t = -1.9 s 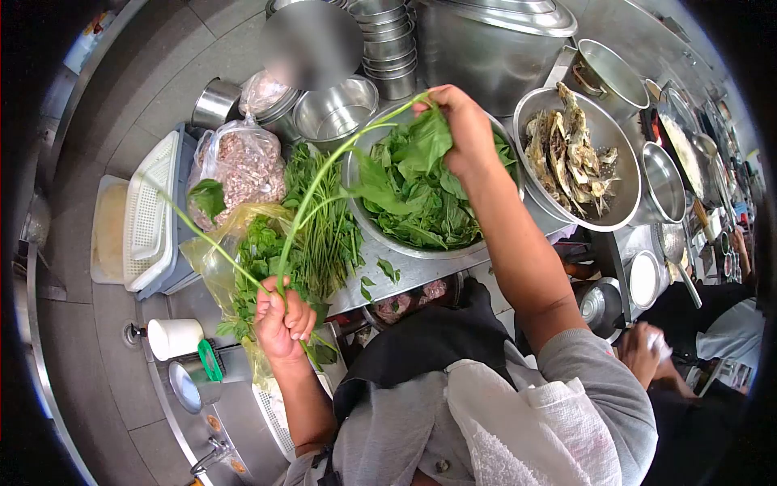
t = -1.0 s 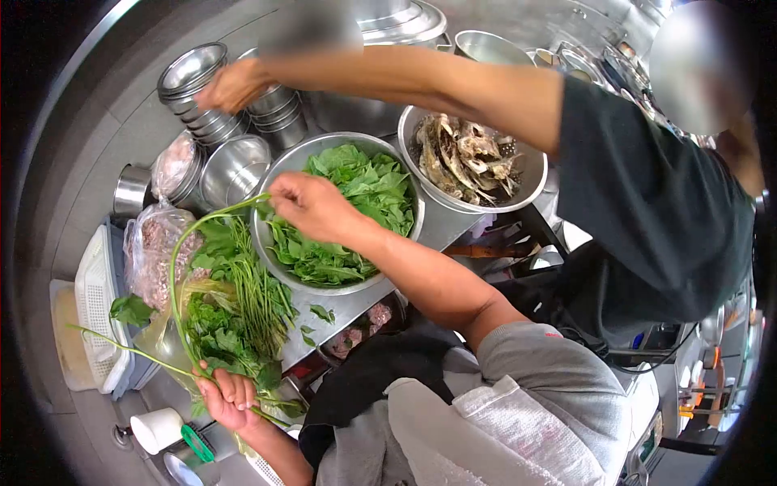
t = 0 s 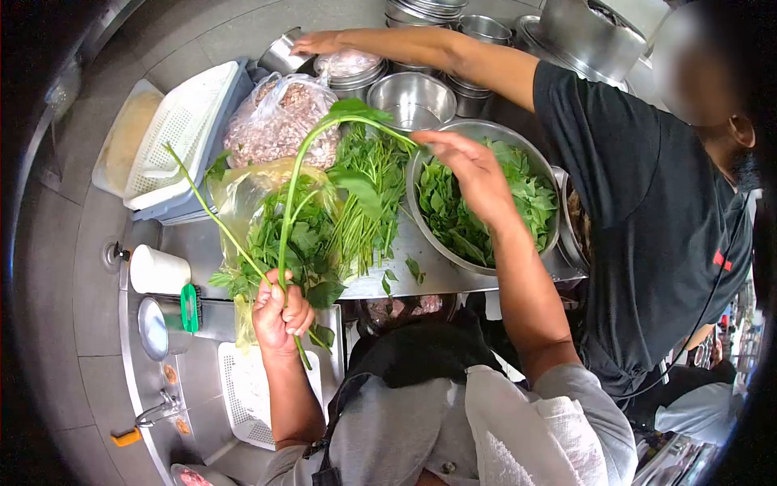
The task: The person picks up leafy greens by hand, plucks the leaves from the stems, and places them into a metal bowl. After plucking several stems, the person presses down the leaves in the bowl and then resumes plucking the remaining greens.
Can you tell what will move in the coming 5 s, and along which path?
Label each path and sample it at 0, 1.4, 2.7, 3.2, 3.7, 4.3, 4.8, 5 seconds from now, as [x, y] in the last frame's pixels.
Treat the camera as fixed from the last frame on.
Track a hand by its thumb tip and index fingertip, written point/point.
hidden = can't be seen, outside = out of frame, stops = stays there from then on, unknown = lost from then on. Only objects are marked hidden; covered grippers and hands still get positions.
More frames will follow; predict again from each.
pair of long green leafy stems: [285, 221] [297, 231] [428, 258] [431, 281] [434, 289] hidden hidden hidden
short leafy green sprig: hidden hidden hidden hidden hidden hidden [257, 276] [232, 268]
left hand: [269, 286]/[285, 273] [279, 301]/[294, 289] [371, 304]/[395, 302] [391, 309]/[412, 307] [396, 313]/[416, 309] [364, 234]/[346, 211] [270, 289]/[266, 293] [241, 283]/[240, 285]
right hand: [439, 150]/[421, 139] [498, 146]/[487, 144] [433, 167]/[427, 133] [423, 195]/[413, 199] [448, 190]/[439, 194] [532, 181]/[529, 163] [480, 208]/[474, 196] [424, 227]/[415, 217]

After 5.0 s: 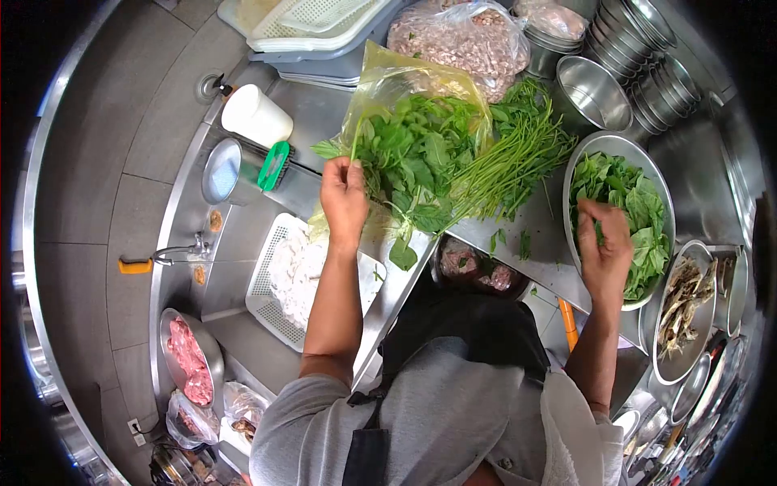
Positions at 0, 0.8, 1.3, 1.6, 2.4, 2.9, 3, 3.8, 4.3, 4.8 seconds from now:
short leafy green sprig: [356, 143] [489, 103] [565, 183] [563, 219] [592, 216] [598, 198] [593, 198] hidden hidden hidden
small broad-leaved green sprig: hidden hidden hidden hidden hidden hidden hidden hidden [389, 146] [445, 75]
left hand: [358, 164]/[355, 164] [446, 185]/[442, 174] [535, 213]/[529, 179] [532, 209]/[530, 200] [560, 213]/[558, 208] [575, 194]/[573, 191] [574, 192]/[572, 189] [539, 170]/[531, 139] [390, 163]/[386, 155] [429, 117]/[422, 108]
right hand: [588, 218]/[587, 204] [551, 126]/[558, 121] [580, 209]/[589, 199] [628, 231]/[634, 220] [625, 232]/[627, 228] [631, 244]/[638, 230] [614, 238]/[619, 227] [663, 241]/[675, 223] [477, 219]/[469, 198] [520, 173]/[522, 140]

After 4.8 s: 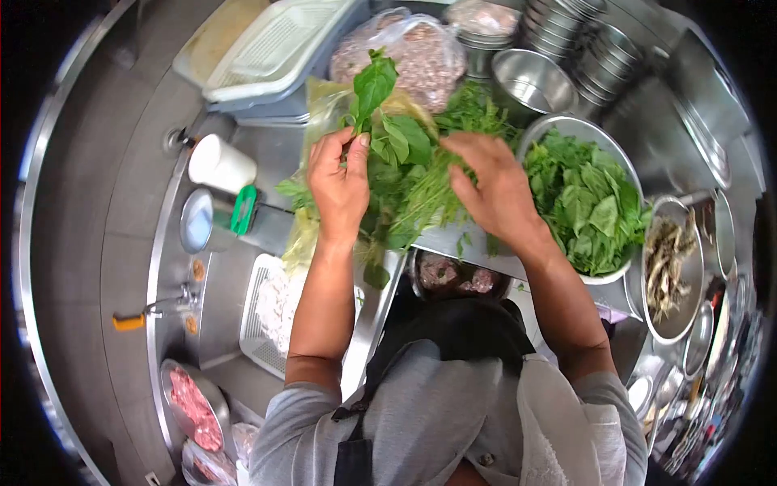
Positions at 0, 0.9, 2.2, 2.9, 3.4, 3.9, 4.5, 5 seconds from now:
small broad-leaved green sprig: [374, 100] [585, 186] [601, 189] [606, 182] [600, 183] hidden hidden hidden
long green stem with large leaves: hidden hidden hidden hidden hidden hidden [338, 181] [341, 126]
left hand: [366, 141]/[359, 135] [567, 171]/[566, 169] [576, 193]/[576, 178] [589, 190]/[589, 179] [571, 185]/[571, 178] [389, 189]/[383, 184] [339, 205]/[331, 210] [318, 198]/[314, 180]
right hand: [458, 175]/[453, 143] [641, 223]/[646, 211] [621, 197]/[620, 190] [605, 206]/[607, 198] [640, 194]/[639, 188] [622, 211]/[622, 192] [511, 199]/[505, 182] [503, 168]/[498, 147]

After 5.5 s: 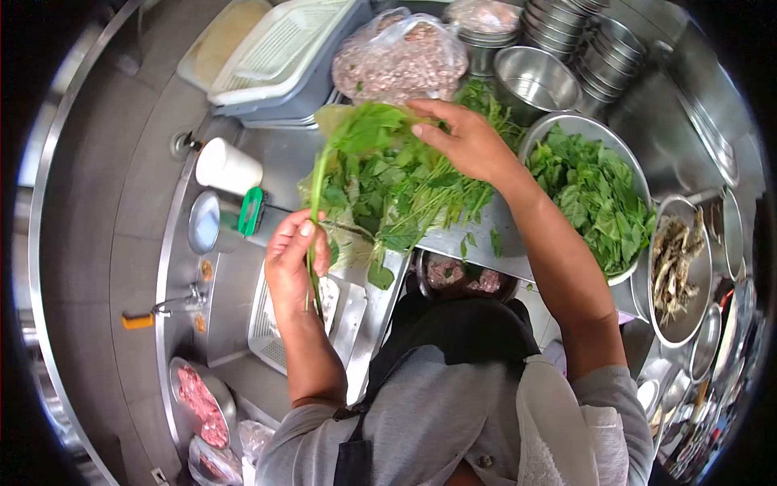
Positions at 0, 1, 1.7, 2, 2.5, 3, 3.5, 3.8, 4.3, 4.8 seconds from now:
long green stem with large leaves: [330, 143] [354, 104] [402, 74] [316, 249] [401, 59] [390, 87] [439, 78] [445, 82] [484, 146] [435, 122]
left hand: [305, 222]/[317, 213] [294, 236]/[309, 233] [310, 226]/[326, 222] [276, 309]/[282, 298] [309, 218]/[325, 211] [362, 175]/[379, 170] [364, 214]/[380, 211] [367, 217]/[383, 215] [388, 219]/[400, 218] [374, 209]/[384, 207]
right hand: [419, 129]/[414, 104] [502, 108]/[487, 97] [581, 91]/[550, 77] [674, 424]/[661, 373] [607, 123]/[588, 95] [548, 111]/[541, 99] [542, 97]/[548, 79] [535, 103]/[538, 94] [584, 100]/[570, 101] [632, 170]/[633, 156]

